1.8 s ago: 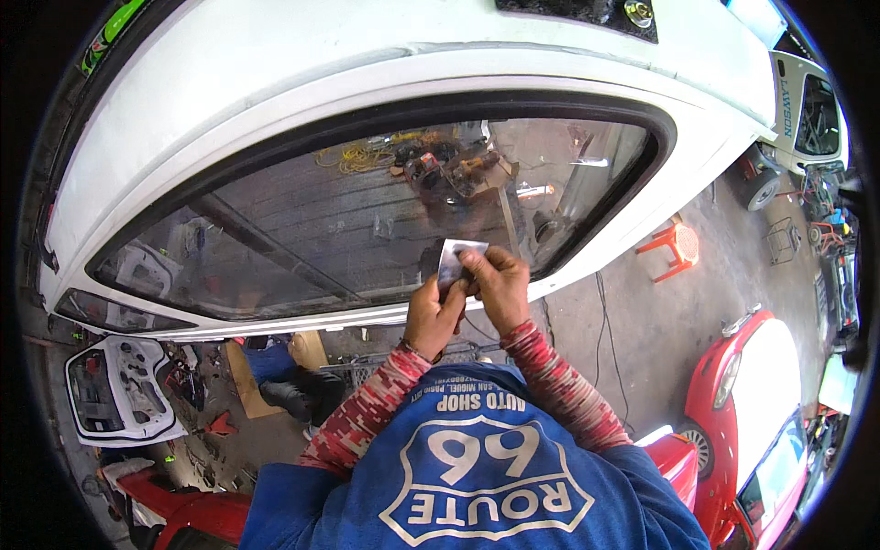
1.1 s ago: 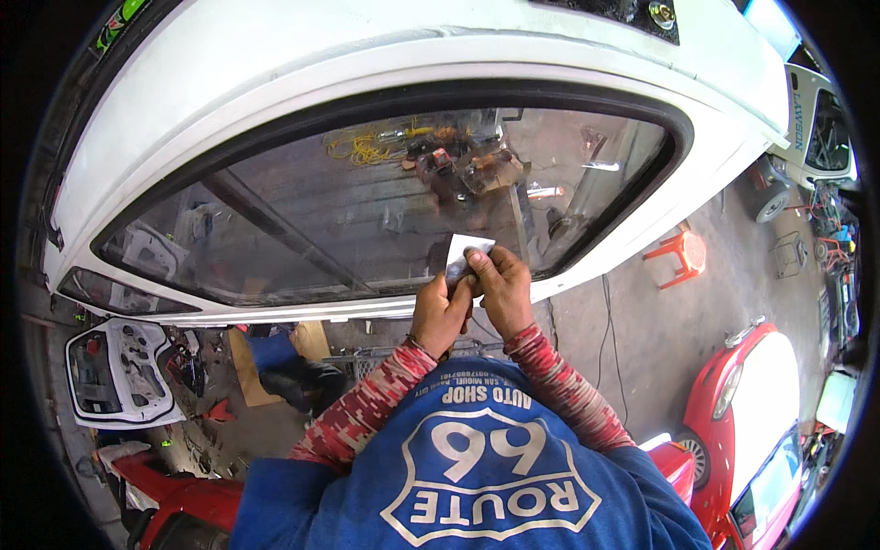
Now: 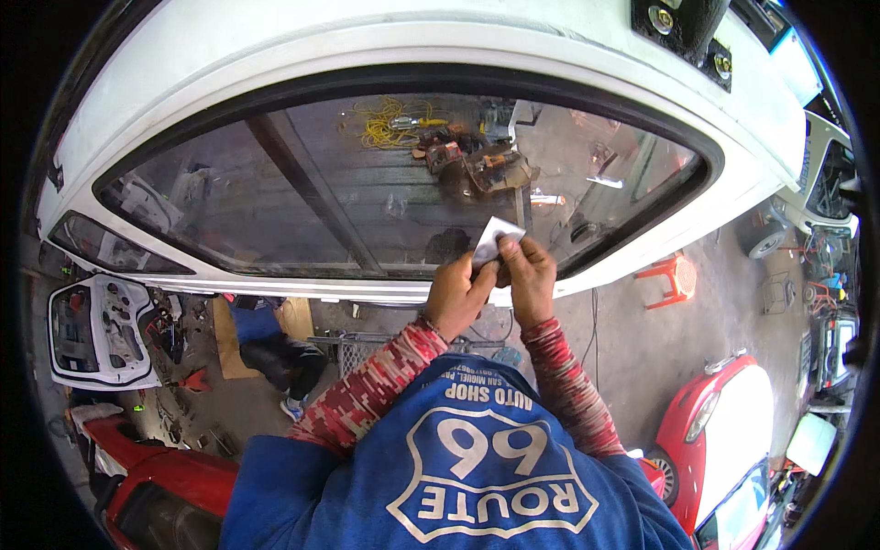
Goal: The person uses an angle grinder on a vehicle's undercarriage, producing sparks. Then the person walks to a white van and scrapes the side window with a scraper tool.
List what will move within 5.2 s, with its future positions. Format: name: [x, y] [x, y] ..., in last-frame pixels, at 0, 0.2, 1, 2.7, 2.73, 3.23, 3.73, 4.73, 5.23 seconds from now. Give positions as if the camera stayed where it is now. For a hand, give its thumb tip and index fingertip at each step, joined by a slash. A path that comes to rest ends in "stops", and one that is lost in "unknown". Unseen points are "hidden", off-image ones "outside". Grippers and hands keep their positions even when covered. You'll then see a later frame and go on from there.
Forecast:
metal scraper with black and yellow handle: [487, 253] [498, 248] [473, 256] [474, 296] [474, 295] [432, 324] [415, 349] [455, 277] [477, 262]
left hand: [495, 267]/[488, 275] [501, 264]/[495, 266] [479, 268]/[471, 278] [471, 298]/[477, 311] [469, 303]/[475, 315] [422, 299]/[449, 336] [404, 321]/[424, 352] [438, 313]/[443, 270] [452, 297]/[464, 261]
right hand: [501, 241]/[492, 248] [513, 236]/[501, 242] [485, 246]/[477, 253] [512, 257]/[495, 263] [505, 263]/[491, 268] [533, 275]/[517, 273] [469, 337]/[462, 337] [489, 252]/[470, 250] [512, 236]/[487, 242]

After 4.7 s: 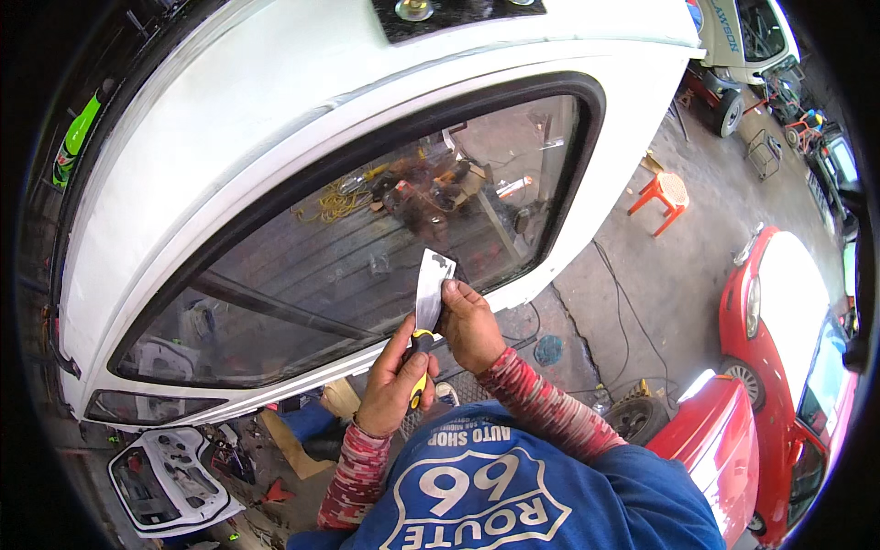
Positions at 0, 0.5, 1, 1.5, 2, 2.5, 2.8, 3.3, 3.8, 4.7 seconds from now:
metal scraper with black and yellow handle: [428, 315] [438, 294] [439, 298] [445, 299] [455, 293] [464, 285] [467, 286] [445, 300] [456, 310] [457, 295]
left hand: [422, 355]/[414, 314] [427, 336]/[427, 298] [436, 338]/[433, 299] [445, 337]/[439, 302] [454, 334]/[448, 296] [456, 330]/[451, 291] [457, 335]/[452, 297] [449, 331]/[446, 294] [459, 349]/[455, 320] [464, 324]/[464, 314]
right hand: [449, 278]/[432, 284] [459, 256]/[442, 271] [451, 259]/[442, 274] [460, 254]/[449, 266] [463, 252]/[451, 265] [470, 245]/[460, 258] [475, 245]/[464, 259] [463, 257]/[458, 272] [466, 280]/[460, 287] [464, 261]/[461, 267]

